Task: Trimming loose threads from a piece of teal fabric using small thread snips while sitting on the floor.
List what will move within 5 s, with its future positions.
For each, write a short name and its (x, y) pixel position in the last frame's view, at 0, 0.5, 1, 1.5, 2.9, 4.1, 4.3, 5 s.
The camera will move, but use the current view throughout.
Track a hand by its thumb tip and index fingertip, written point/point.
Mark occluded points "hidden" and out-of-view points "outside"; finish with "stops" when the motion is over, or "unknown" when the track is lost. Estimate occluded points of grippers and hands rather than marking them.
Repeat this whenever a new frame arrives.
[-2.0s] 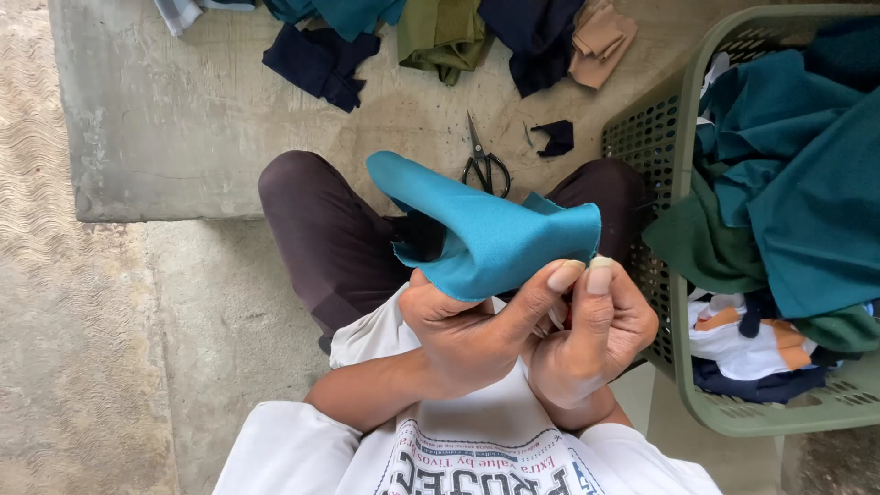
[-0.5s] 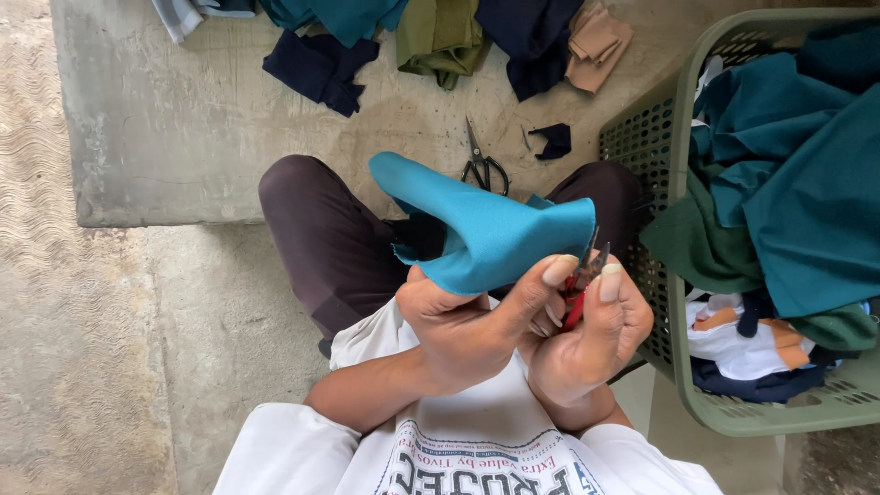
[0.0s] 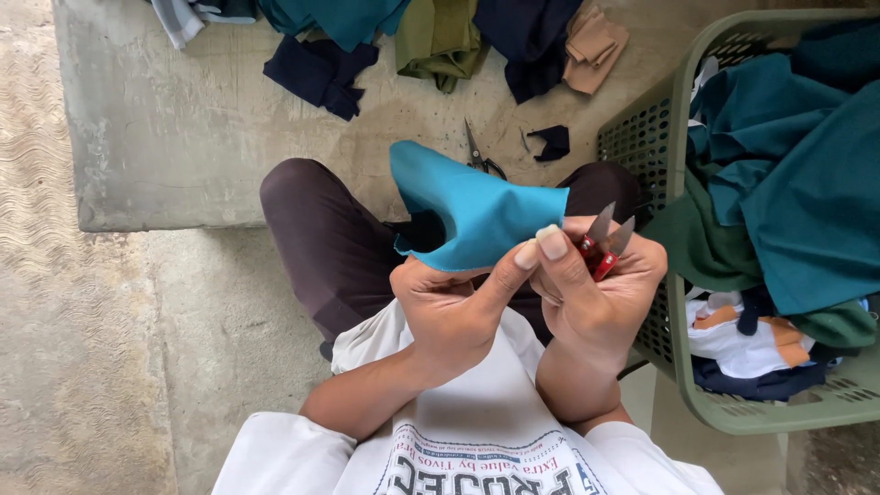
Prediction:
teal fabric piece: (470, 213) (459, 208) (460, 204) (469, 208) (451, 176) (420, 141) (436, 142) (416, 140)
red thread snips: (601, 247) (605, 241) (626, 235) (576, 176) (603, 227) (582, 169) (583, 164) (607, 151)
left hand: (533, 263)/(522, 264) (520, 256)/(511, 261) (515, 238)/(512, 268) (522, 253)/(522, 253) (428, 228)/(430, 237) (283, 180)/(343, 145) (354, 134)/(369, 138) (316, 128)/(353, 183)
right hand: (552, 238)/(541, 227) (558, 239)/(553, 205) (580, 231)/(569, 204) (523, 177)/(526, 177) (549, 223)/(559, 216) (552, 161)/(555, 177) (552, 145)/(559, 164) (569, 137)/(593, 103)

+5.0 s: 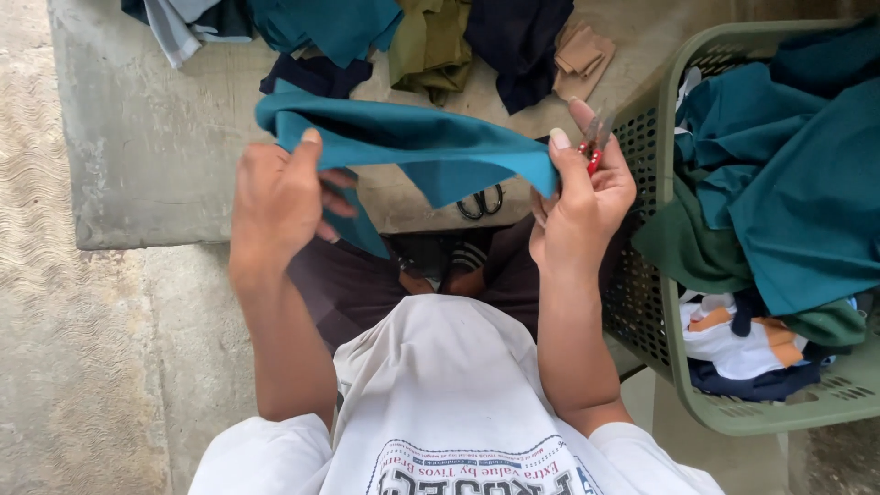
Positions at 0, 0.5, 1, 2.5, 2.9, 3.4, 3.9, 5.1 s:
teal fabric piece: (410, 143) (422, 156) (453, 166) (405, 177) (424, 192) (428, 203) (428, 209) (414, 211)
red thread snips: (593, 148) (585, 162) (590, 152) (577, 260) (612, 238) (590, 259) (599, 281) (566, 293)
left hand: (314, 134)/(350, 186) (381, 169)/(413, 185) (367, 164)/(405, 171) (308, 167)/(322, 161) (318, 165)/(332, 164) (385, 134)/(393, 148) (400, 132)/(403, 157) (456, 212)/(382, 120)
right hand: (555, 136)/(576, 104) (551, 144)/(571, 119) (562, 143)/(571, 119) (536, 265)/(530, 230) (569, 240)/(565, 202) (553, 253)/(583, 177) (564, 272)/(603, 192) (527, 283)/(554, 204)

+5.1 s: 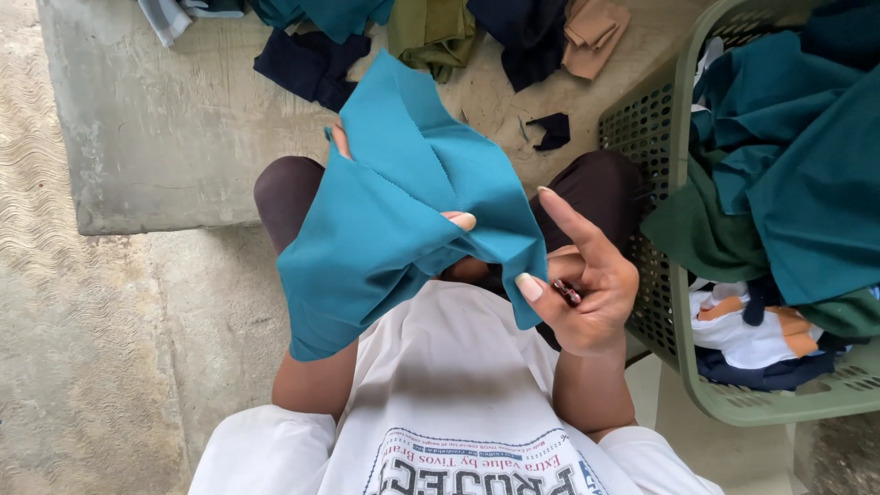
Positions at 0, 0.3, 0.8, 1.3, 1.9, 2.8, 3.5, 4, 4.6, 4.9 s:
teal fabric piece: (406, 206) (404, 195) (429, 223) (432, 228) (420, 238) (380, 224) (385, 202) (438, 205) (454, 171) (439, 186)
red thread snips: (567, 292) (587, 274) (588, 272) (600, 272) (591, 260) (581, 286) (582, 279) (564, 183) (576, 227) (579, 248)
left hand: (449, 209)/(369, 107) (445, 199)/(337, 101) (426, 213)/(452, 173) (427, 214)/(424, 158) (480, 256)/(440, 110) (461, 227)/(370, 102) (476, 233)/(419, 78) (483, 293)/(490, 239) (491, 220)/(493, 164) (526, 228)/(499, 196)
right hand: (526, 281)/(556, 197) (547, 287)/(531, 206) (550, 292)/(556, 284) (559, 286)/(547, 261) (550, 276)/(534, 243) (551, 300)/(541, 291) (539, 280)/(538, 271) (537, 179)/(532, 187) (536, 212)/(533, 204) (595, 242)/(552, 212)

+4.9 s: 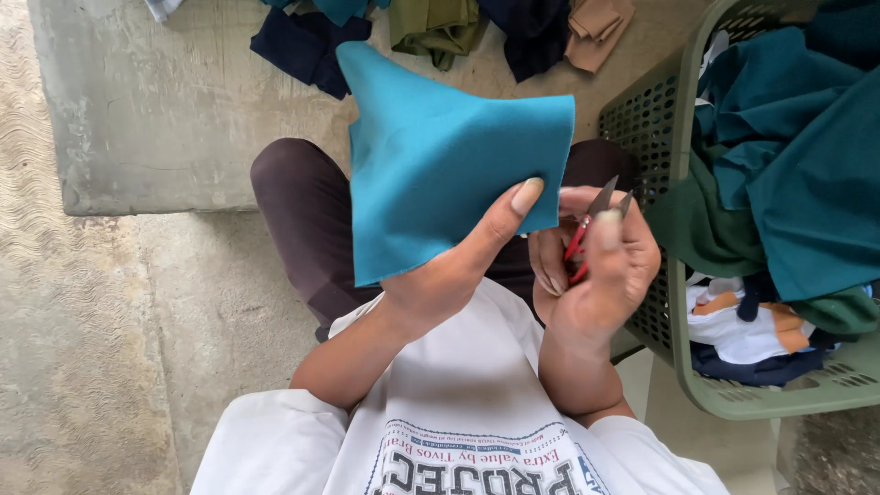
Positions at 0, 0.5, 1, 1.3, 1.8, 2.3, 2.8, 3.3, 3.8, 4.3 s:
teal fabric piece: (451, 162) (476, 165) (492, 158) (491, 155) (465, 119) (459, 115) (459, 125) (460, 132) (467, 126) (476, 136)
red thread snips: (591, 234) (601, 266) (611, 260) (609, 259) (571, 212) (564, 216) (555, 226) (560, 231) (560, 240) (563, 249)
left hand: (542, 209)/(515, 175) (554, 251)/(581, 214) (577, 260)/(610, 206) (573, 267)/(619, 205) (553, 160)/(539, 160) (546, 168)/(550, 157) (542, 191)/(560, 151) (547, 200)/(556, 156) (539, 183)/(541, 157) (541, 195)/(560, 167)
right hand: (609, 228)/(563, 197) (641, 262)/(609, 204) (644, 268)/(620, 274) (594, 251)/(622, 251) (606, 196)/(552, 190) (598, 203)/(555, 230) (594, 208)/(546, 226) (599, 215)/(553, 244) (591, 206)/(561, 162) (595, 221)/(566, 165)

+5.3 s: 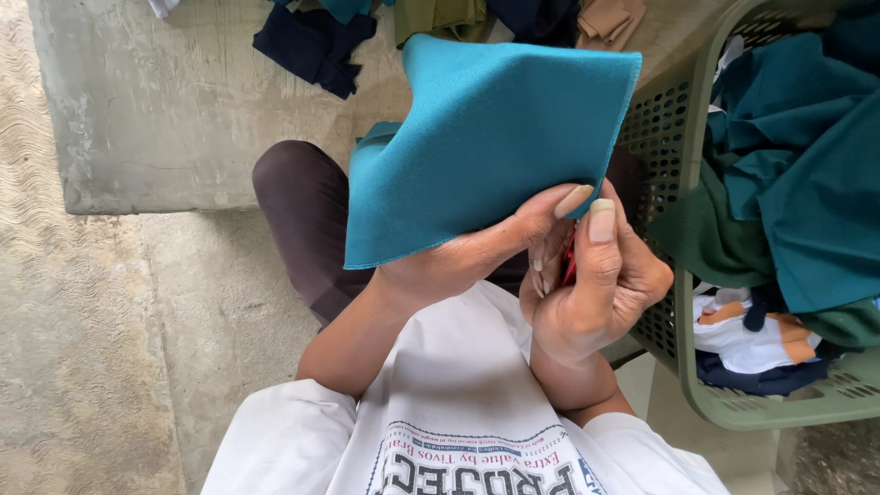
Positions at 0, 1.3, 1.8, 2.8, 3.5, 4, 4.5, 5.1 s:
teal fabric piece: (484, 144) (493, 149) (498, 148) (504, 153) stops
red thread snips: (571, 254) (578, 255) (581, 254) (585, 257) (584, 256) (586, 255) (586, 258) (592, 260)
left hand: (541, 196)/(570, 180) (566, 222)/(568, 200) (569, 230)/(580, 208) (570, 230)/(582, 209) (571, 229)/(572, 204) (562, 233)/(581, 216) (567, 237)/(574, 211) (562, 236)/(583, 216)
right hand: (603, 220)/(571, 177) (620, 225)/(563, 212) (619, 223)/(569, 197) (632, 221)/(576, 231) (628, 222)/(572, 227) (626, 223)/(579, 215) (630, 224)/(576, 224) (637, 221)/(579, 235)

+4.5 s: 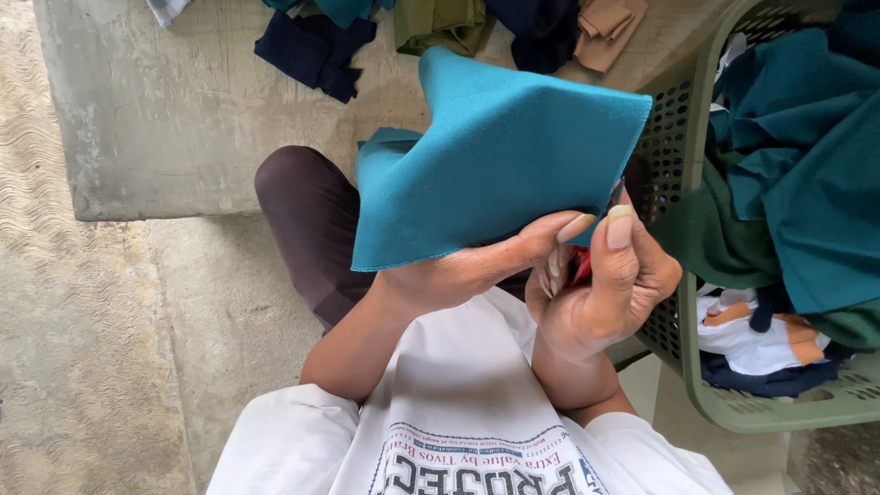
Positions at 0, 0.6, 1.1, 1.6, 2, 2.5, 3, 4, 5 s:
left hand: (562, 240)/(567, 215) (559, 239)/(577, 219) (557, 246)/(573, 225) (551, 252)/(574, 230) (551, 248)/(574, 233) (558, 256)/(579, 240) (553, 257)/(576, 236) (561, 254)/(573, 237) (559, 244)/(558, 214)
right hand: (624, 228)/(570, 228) (630, 224)/(573, 239) (628, 226)/(575, 240) (631, 227)/(580, 194) (635, 229)/(573, 231) (637, 235)/(581, 248) (631, 235)/(581, 206) (624, 237)/(566, 255) (622, 235)/(570, 226)

